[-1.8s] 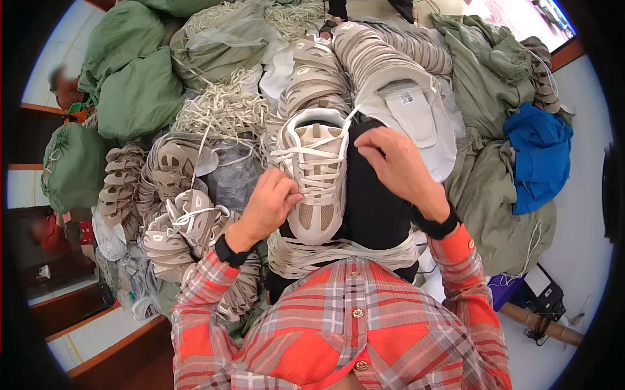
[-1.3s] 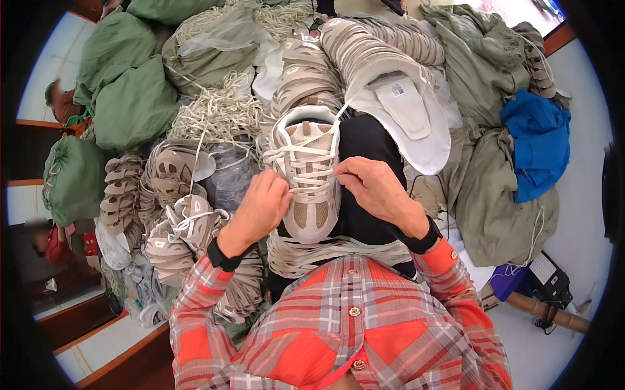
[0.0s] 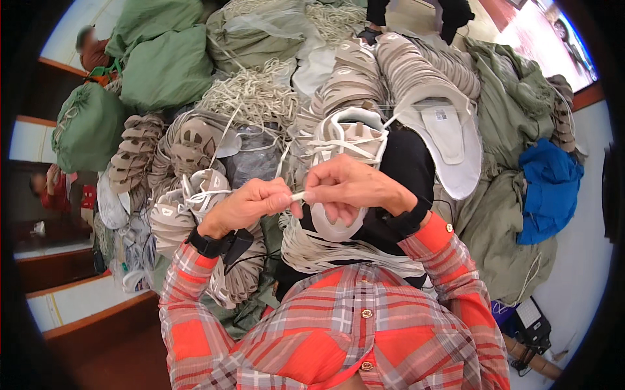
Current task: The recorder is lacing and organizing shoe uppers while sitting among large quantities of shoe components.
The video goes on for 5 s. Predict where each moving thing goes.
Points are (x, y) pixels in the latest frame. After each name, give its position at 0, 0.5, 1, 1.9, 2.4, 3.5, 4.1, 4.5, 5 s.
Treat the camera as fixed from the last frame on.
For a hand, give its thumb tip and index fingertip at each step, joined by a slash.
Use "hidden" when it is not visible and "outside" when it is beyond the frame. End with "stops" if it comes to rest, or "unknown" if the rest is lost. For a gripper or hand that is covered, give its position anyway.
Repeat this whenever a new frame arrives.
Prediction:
beige mesh shoe upper: (347, 161) (347, 161) (347, 161) (349, 168) (348, 168) stops
flat cream shoelace: (297, 197) (261, 190) (255, 277) (328, 183) (332, 183) (335, 188) (332, 189) stops
left hand: (285, 203)/(285, 214) (163, 233)/(163, 238) (111, 216)/(116, 215) (323, 183)/(317, 183) (324, 184)/(317, 186) (330, 184)/(323, 199) (327, 184)/(323, 189) (322, 181)/(319, 189) (323, 181)/(321, 188)
right hand: (308, 196)/(317, 206) (395, 139)/(395, 152) (285, 276)/(297, 269) (342, 205)/(338, 182) (350, 211)/(336, 182) (352, 190)/(341, 185) (345, 190)/(340, 191) (344, 186)/(333, 184) (340, 185)/(338, 185)

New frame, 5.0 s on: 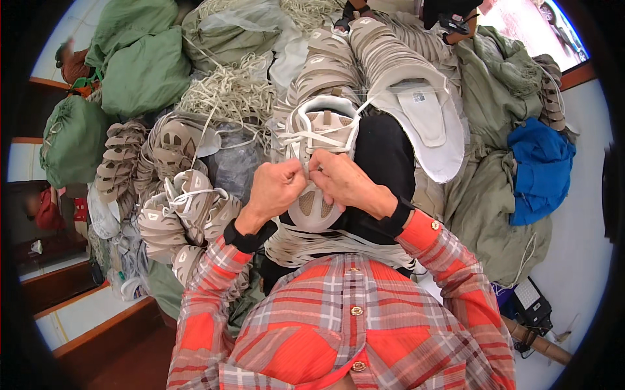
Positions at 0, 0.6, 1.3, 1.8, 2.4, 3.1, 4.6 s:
beige mesh shoe upper: (320, 162) (323, 161) (327, 168) (324, 167) (317, 165) (317, 164) (313, 172)
flat cream shoelace: (308, 175) (321, 180) (374, 138) (395, 164) (389, 177) (332, 176) (335, 171)
left hand: (299, 172)/(298, 179) (326, 197)/(323, 176) (317, 191)/(317, 176) (283, 181)/(275, 194) (283, 161)/(281, 160) (308, 162)/(303, 157) (329, 159)/(329, 161)
right hand: (316, 176)/(315, 176) (328, 174)/(327, 175) (445, 120)/(433, 112) (539, 165)/(537, 157) (551, 181)/(549, 172) (351, 178)/(350, 178) (344, 181)/(346, 174)

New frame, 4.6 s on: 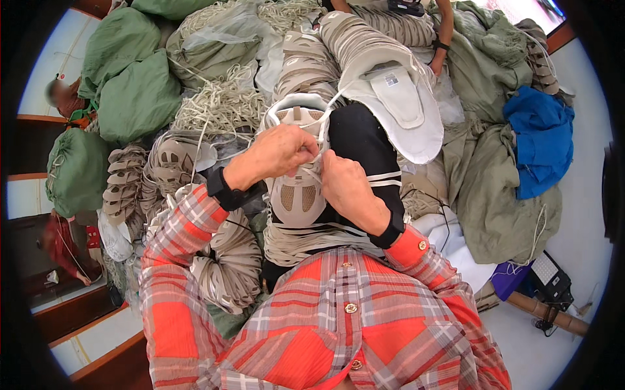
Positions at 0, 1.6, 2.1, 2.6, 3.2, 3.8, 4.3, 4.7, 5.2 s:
beige mesh shoe upper: (297, 170) (298, 160) (298, 160) (298, 156) (297, 160) stops
flat cream shoelace: (318, 166) (206, 168) (244, 203) (282, 172) (281, 172) (359, 129) (349, 137) (402, 160) (498, 157)
right hand: (330, 174)/(330, 167) (305, 159)/(299, 153) (298, 168)/(295, 156) (297, 175)/(292, 153) (294, 159)/(292, 163) (458, 104)/(451, 110) (506, 119)/(502, 109) (556, 167)/(556, 165) unknown

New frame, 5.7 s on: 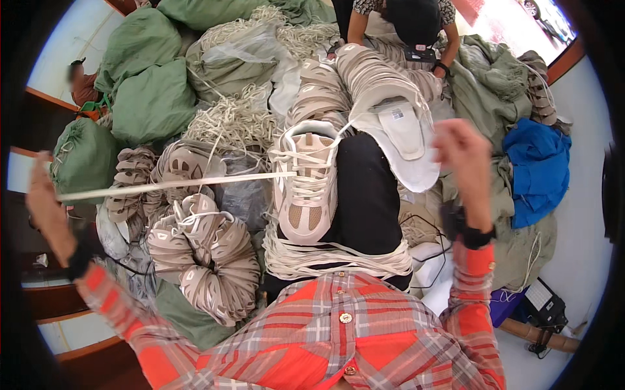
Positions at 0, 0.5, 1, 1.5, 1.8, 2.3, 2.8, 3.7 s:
flat cream shoelace: (210, 180) (303, 178) (303, 182) (308, 178) (307, 179) (309, 175) (312, 175) (307, 169)
left hand: (38, 182)/(39, 169) (292, 177)/(291, 177) (294, 177)/(300, 176) (301, 176)/(296, 175) (297, 174)/(292, 172) (293, 179)/(292, 176) (304, 171)/(301, 168) (305, 170)/(301, 168)
right hand: (439, 130)/(432, 128) (308, 147)/(311, 140) (307, 186)/(307, 184) (319, 172)/(321, 168) (319, 172)/(320, 169) (320, 170)/(322, 168) (322, 169)/(322, 167) (329, 178)/(323, 171)

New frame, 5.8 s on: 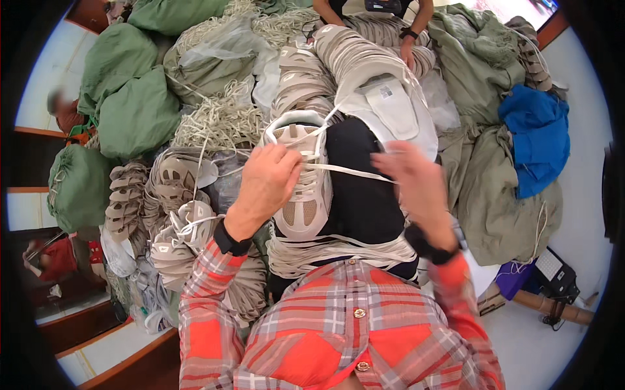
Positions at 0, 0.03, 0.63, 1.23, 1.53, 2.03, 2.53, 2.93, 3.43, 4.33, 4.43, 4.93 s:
flat cream shoelace: (342, 170) (339, 168) (314, 164) (312, 166) (313, 159) (306, 157) (314, 168) (234, 151) (202, 229) (285, 167) stops
left hand: (298, 167)/(298, 155) (299, 168)/(299, 156) (306, 170)/(306, 156) (299, 166)/(308, 158) (305, 150)/(305, 154) (278, 139)/(276, 134) (275, 158)/(271, 170) (63, 159)/(64, 170) (64, 183)/(67, 171) (276, 162)/(268, 166) (276, 162)/(270, 163) (279, 159)/(274, 174)
right hand: (390, 158)/(389, 143) (374, 159)/(374, 147) (326, 163)/(327, 162) (328, 171)/(330, 163) (328, 173)/(328, 164) (329, 169)/(329, 162) (344, 184)/(351, 182) (327, 184)/(330, 177) (288, 194)/(278, 183) (295, 160)/(293, 152) (293, 159)/(288, 153) (290, 157)/(283, 161)

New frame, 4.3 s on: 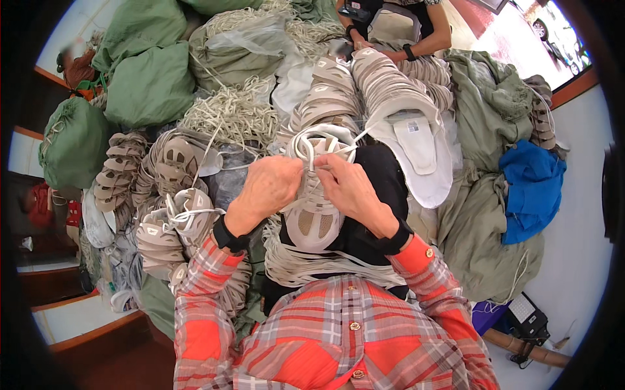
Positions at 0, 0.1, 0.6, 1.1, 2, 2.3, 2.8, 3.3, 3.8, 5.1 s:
beige mesh shoe upper: (316, 187) (317, 187) (318, 190) (325, 185) (325, 185) (325, 185) (326, 188) (334, 188) (335, 176) (325, 189)
flat cream shoelace: (309, 177) (309, 176) (304, 178) (331, 165) (336, 162) (382, 160) (405, 171) (437, 195) (371, 225) (336, 172)
left hand: (301, 171)/(292, 172) (301, 170)/(294, 170) (303, 168)/(294, 182) (230, 155)/(247, 157) (247, 171)/(263, 157) (277, 186)/(291, 172) (298, 157)/(307, 155) (336, 193)/(341, 189) (368, 227)/(367, 223) (334, 161)/(335, 159)
right hand: (321, 173)/(319, 165) (320, 172)/(314, 164) (317, 169)/(307, 170) (428, 143)/(426, 146) (455, 124)/(446, 125) (506, 143)/(501, 148) (541, 175)/(537, 175) (535, 192)/(532, 190) (378, 236)/(375, 234) (356, 173)/(355, 166)

